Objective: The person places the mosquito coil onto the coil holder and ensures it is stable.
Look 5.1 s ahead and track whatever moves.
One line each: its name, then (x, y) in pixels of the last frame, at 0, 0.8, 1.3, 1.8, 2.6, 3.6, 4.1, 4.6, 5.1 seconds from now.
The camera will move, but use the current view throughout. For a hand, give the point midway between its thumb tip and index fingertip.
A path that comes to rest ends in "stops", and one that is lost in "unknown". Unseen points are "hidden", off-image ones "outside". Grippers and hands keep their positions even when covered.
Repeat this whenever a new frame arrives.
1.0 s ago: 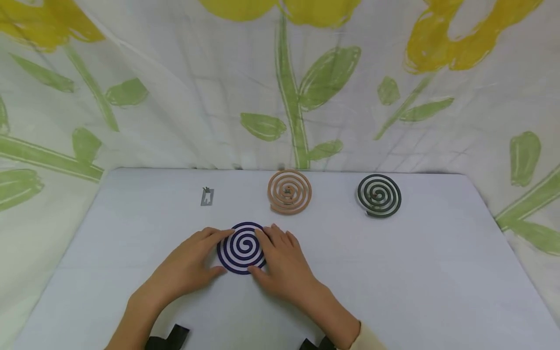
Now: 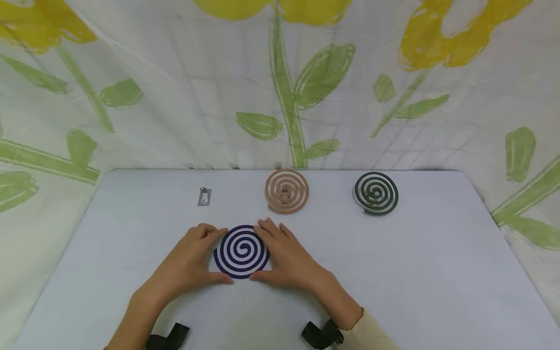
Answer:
purple mosquito coil: (242, 251) (243, 252) (243, 251) (242, 252) (242, 253) (241, 246) (240, 245) (236, 240) (229, 233)
left hand: (227, 255) (228, 255) (229, 255) (229, 255) (229, 256) (225, 249) (226, 248) (220, 245) (214, 237)
right hand: (249, 252) (252, 252) (252, 252) (250, 253) (252, 253) (251, 246) (252, 245) (246, 241) (239, 233)

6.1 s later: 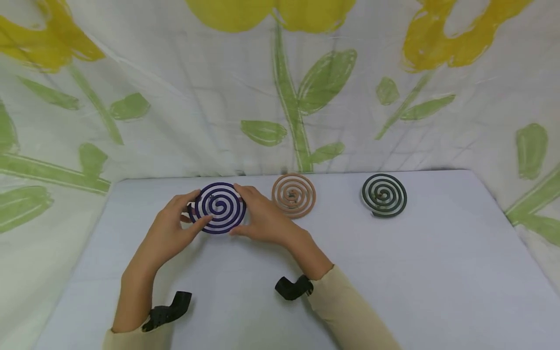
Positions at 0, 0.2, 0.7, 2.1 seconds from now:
purple mosquito coil: (219, 207) (216, 201) (211, 191) hidden
left hand: (203, 205) (200, 198) (195, 188) unknown
right hand: (228, 207) (227, 202) (221, 191) unknown

